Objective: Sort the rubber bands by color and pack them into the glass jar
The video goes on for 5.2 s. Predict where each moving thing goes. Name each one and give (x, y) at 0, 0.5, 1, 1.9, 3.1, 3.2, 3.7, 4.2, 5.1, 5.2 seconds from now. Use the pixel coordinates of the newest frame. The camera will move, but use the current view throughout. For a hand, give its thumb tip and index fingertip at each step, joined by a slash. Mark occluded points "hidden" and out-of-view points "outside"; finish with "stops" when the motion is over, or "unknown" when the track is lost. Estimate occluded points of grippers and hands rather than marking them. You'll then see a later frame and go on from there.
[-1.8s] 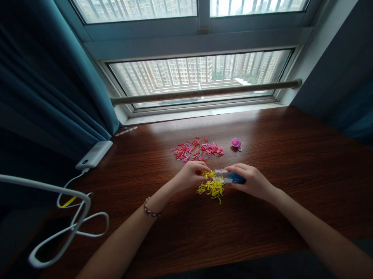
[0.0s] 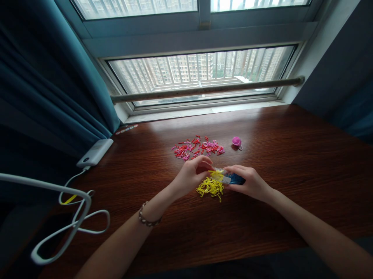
small clear glass jar: (229, 177) (228, 176) (221, 176) (183, 167) (189, 172) (189, 172) (185, 168) (166, 162) (186, 168) (186, 168)
bunch of yellow rubber bands: (212, 185) (211, 184) (210, 189) (207, 189) (203, 184) (204, 184) (204, 185) (210, 194) (205, 192) (204, 192)
left hand: (211, 174)/(213, 166) (210, 169)/(211, 169) (226, 183)/(226, 167) (188, 172)/(184, 164) (190, 176)/(188, 165) (191, 177)/(189, 166) (189, 174)/(184, 164) (170, 167)/(167, 159) (189, 173)/(185, 163) (189, 173)/(186, 164)
right hand: (228, 187)/(224, 172) (228, 187)/(224, 171) (224, 181)/(215, 167) (209, 184)/(205, 183) (203, 169)/(201, 156) (204, 167)/(202, 162) (203, 161)/(195, 155) (195, 189)/(192, 187) (211, 199)/(205, 190) (211, 195)/(206, 190)

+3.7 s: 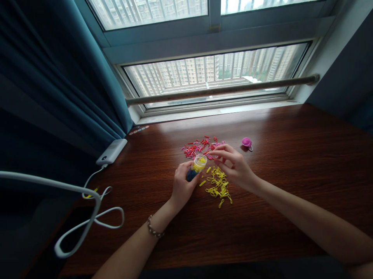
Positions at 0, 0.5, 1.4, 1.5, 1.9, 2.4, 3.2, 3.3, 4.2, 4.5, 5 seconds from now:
small clear glass jar: (196, 167) (179, 161) (197, 168) (197, 168) (198, 169) (202, 173) (200, 173) (200, 173) (202, 173) (201, 174) (206, 171)
bunch of yellow rubber bands: (217, 184) (221, 194) (216, 192) (215, 192) (216, 176) (211, 169) (207, 169) (207, 169) (210, 189) stops
left hand: (201, 173)/(195, 164) (183, 165)/(180, 158) (201, 173)/(197, 163) (201, 172)/(197, 163) (200, 173)/(197, 163) (203, 178)/(203, 166) (204, 176)/(202, 165) (204, 176)/(202, 165) (204, 178)/(202, 166) (206, 178)/(202, 166) (208, 178)/(202, 161)
right hand: (216, 160)/(208, 154) (206, 188)/(203, 186) (223, 198)/(216, 189) (222, 195)/(217, 190) (220, 177)/(219, 177) (214, 168)/(216, 167) (213, 166)/(212, 168) (213, 167)/(212, 169) (209, 182)/(205, 156) (208, 178)/(206, 149) (209, 182)/(209, 154)

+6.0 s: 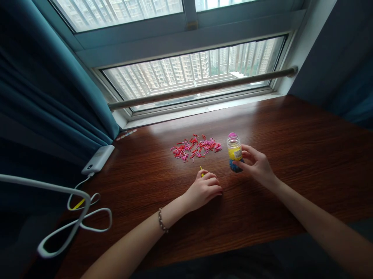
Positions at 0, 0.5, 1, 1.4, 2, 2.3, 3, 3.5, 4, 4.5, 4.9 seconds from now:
small clear glass jar: (235, 154) (235, 155) (232, 158) (232, 158) (227, 170) (226, 174) (224, 172) (225, 170) (228, 166) (225, 172) (224, 175)
bunch of yellow rubber bands: (203, 174) (207, 177) (206, 178) (212, 178) (204, 175) (211, 174) (212, 167) (213, 168) (218, 160) (211, 169) (214, 172)
left hand: (223, 195)/(224, 193) (206, 177)/(207, 165) (207, 192)/(206, 172) (212, 179)/(213, 178) (205, 175)/(204, 174) (211, 172)/(210, 172) (206, 170)/(211, 165) (207, 168)/(211, 161) (214, 187)/(214, 184) (204, 168)/(204, 168) (207, 173)/(209, 172)
right hand: (235, 163)/(236, 148) (234, 163)/(235, 149) (233, 167)/(232, 152) (232, 167)/(231, 152) (233, 177)/(222, 164) (231, 182)/(219, 169) (228, 181)/(219, 168) (228, 181)/(220, 167) (229, 173)/(223, 158) (230, 181)/(220, 167) (229, 183)/(219, 170)

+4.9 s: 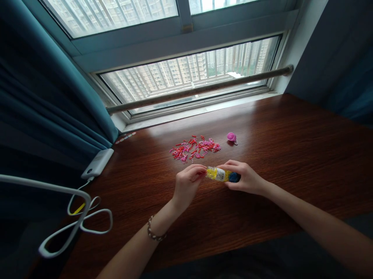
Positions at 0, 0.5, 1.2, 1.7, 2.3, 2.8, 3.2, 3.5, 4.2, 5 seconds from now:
small clear glass jar: (223, 175) (224, 173) (224, 176) (223, 179) (224, 171) (222, 179) (224, 176) (222, 182) (244, 141) (260, 133)
bunch of yellow rubber bands: (212, 173) (213, 170) (213, 174) (226, 180) (228, 173) (226, 179) (227, 176) (226, 183) (244, 140) (259, 132)
left hand: (206, 174)/(208, 173) (202, 173)/(207, 166) (206, 183)/(209, 171) (204, 179)/(205, 159) (199, 175)/(198, 176) (207, 177)/(206, 174) (201, 174)/(201, 163) (212, 185)/(213, 165) (202, 177)/(204, 164) (210, 186)/(213, 183)
right hand: (228, 183)/(217, 170) (228, 181)/(218, 168) (228, 183)/(217, 170) (226, 187)/(216, 173) (227, 180)/(219, 166) (227, 187)/(216, 173) (227, 184)/(218, 170) (226, 189)/(215, 176) (243, 147)/(249, 135) (256, 138)/(265, 128)

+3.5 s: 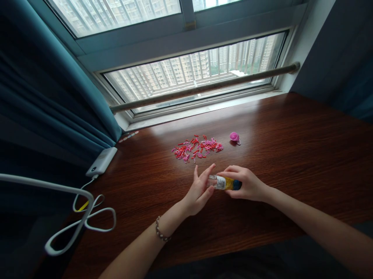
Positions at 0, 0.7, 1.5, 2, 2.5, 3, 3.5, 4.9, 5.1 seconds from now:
small clear glass jar: (225, 183) (248, 141) (264, 133) stops
bunch of yellow rubber bands: (229, 184) (248, 140) (263, 132) stops
pink rubber band: hidden hidden hidden hidden hidden (171, 149) (170, 147) (193, 156) (192, 157)
left hand: (215, 186)/(216, 165) (204, 177)/(206, 164) (213, 187)/(216, 184) unknown
right hand: (229, 190)/(218, 176) (246, 148)/(253, 135) (259, 138)/(270, 128) (269, 139)/(288, 127) (229, 153)/(222, 150) (218, 146)/(216, 145) (218, 143)/(215, 142) (210, 150)/(209, 150) (214, 144)/(214, 144)

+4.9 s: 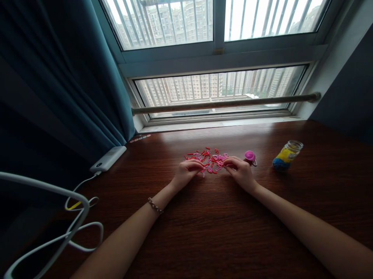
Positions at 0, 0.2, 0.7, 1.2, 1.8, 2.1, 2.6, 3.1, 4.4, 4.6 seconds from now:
pink rubber band: (205, 169) (203, 170) (216, 185) (218, 204) stops
pink rubber band: hidden hidden hidden (219, 168) (210, 205) stops
pink rubber band: hidden hidden hidden hidden hidden hidden (194, 165) (199, 174) (199, 196) (200, 195)
left hand: (202, 169)/(205, 169) (203, 169)/(204, 169) (214, 186)/(214, 186) (193, 162)/(192, 164) (194, 173)/(190, 174) (192, 171)/(190, 172) (193, 165)/(193, 166) (200, 173)/(199, 174) (201, 188)/(198, 189) (198, 171)/(195, 172)
right hand: (225, 165)/(223, 164) (230, 160)/(229, 159) (223, 168)/(218, 167) (223, 170)/(218, 170) (212, 187)/(207, 174) (214, 180)/(208, 171) (222, 170)/(219, 169) (214, 186)/(208, 181) (222, 168)/(217, 176) (222, 169)/(218, 178)

